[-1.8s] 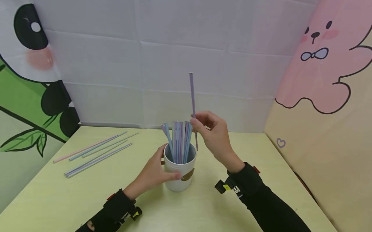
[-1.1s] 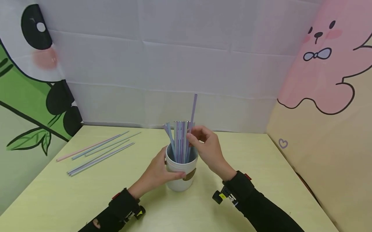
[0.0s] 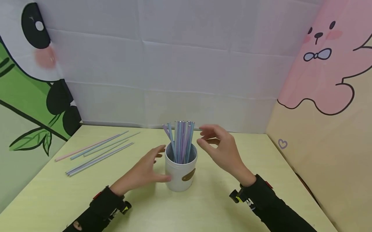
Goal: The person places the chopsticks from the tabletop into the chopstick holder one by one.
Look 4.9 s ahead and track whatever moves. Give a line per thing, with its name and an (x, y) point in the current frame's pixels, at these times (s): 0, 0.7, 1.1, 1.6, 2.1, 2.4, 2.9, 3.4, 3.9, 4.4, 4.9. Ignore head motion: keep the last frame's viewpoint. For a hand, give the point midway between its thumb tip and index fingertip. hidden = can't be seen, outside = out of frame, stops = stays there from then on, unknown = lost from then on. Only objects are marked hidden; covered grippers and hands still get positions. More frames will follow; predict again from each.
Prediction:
pale green chopstick: (102, 159) (102, 159) (102, 159) (107, 164) (113, 155) (122, 151) (140, 158) (162, 163) (173, 153) (184, 124) (195, 114)
left hand: (164, 160) (112, 157) (96, 165) (96, 166) (100, 159) (105, 155) (129, 156) (153, 162) (159, 160) (161, 161) (169, 154)
right hand: (194, 136) (193, 161) (196, 166) (195, 169) (196, 166) (195, 162) (179, 159) (168, 162) (173, 154) (181, 129) (189, 120)

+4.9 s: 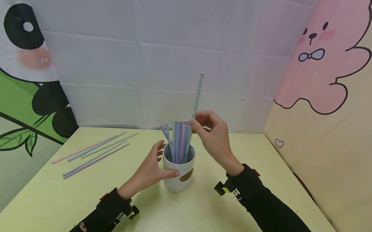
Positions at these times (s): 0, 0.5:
pale green chopstick: (194, 115) (191, 122)

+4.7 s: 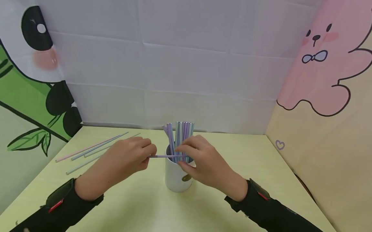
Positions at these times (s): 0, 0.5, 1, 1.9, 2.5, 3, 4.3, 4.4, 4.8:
purple chopstick: (152, 157) (173, 158) (180, 139) (194, 119) (188, 127) (188, 140) hidden hidden hidden
pale green chopstick: (88, 162) (88, 162) (88, 162) (88, 162) (88, 162) (88, 162) (88, 162) (88, 162) (101, 159)
left hand: (144, 156) (156, 155) (161, 152) (175, 156) (178, 157) (178, 157) (89, 161) stops
right hand: (173, 157) (172, 159) (179, 142) (189, 120) (182, 129) (185, 129) (189, 158) stops

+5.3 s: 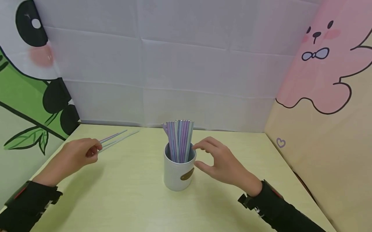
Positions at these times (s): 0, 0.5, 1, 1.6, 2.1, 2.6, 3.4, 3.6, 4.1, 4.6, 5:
pale green chopstick: (103, 149) (128, 147) (161, 152) (174, 150) (186, 124) (194, 119) (188, 130) (187, 142) hidden hidden hidden
left hand: (94, 153) (113, 150) (148, 150) (158, 151) (162, 155) (171, 154) (175, 154) (175, 155) (176, 155) (156, 153) (114, 144)
right hand: (189, 155) (183, 150) (169, 153) (173, 151) (182, 127) (187, 118) (181, 130) (183, 129) (187, 131) (184, 148) (181, 162)

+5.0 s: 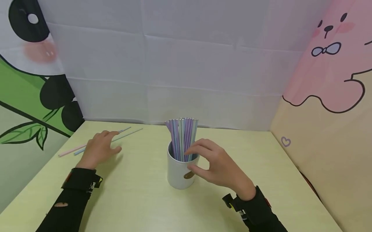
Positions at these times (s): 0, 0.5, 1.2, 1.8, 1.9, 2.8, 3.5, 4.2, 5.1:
pale green chopstick: (118, 139) (118, 139) (112, 146) (125, 122) (129, 125) (180, 152) (204, 124) (200, 121) (191, 145)
left hand: (116, 141) (99, 147) (101, 149) (111, 131) (115, 132) (156, 152) (167, 147) (175, 155) (179, 158)
right hand: (183, 161) (180, 167) (182, 165) (186, 151) (186, 148) (175, 150) (194, 125) (194, 118) (188, 129)

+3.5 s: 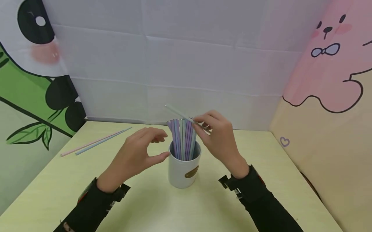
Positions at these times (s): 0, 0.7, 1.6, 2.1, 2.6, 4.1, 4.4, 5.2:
pale green chopstick: (194, 122) (195, 119) (187, 142) hidden hidden hidden hidden hidden
light blue chopstick: (104, 140) (104, 140) (104, 140) (104, 140) (104, 140) (96, 146) (97, 141) hidden
left hand: (161, 146) (171, 155) (174, 158) (172, 159) (129, 141) (96, 145) (103, 136) (136, 146)
right hand: (188, 124) (188, 117) (182, 128) (185, 134) (183, 154) (180, 172) (182, 166) (173, 149)

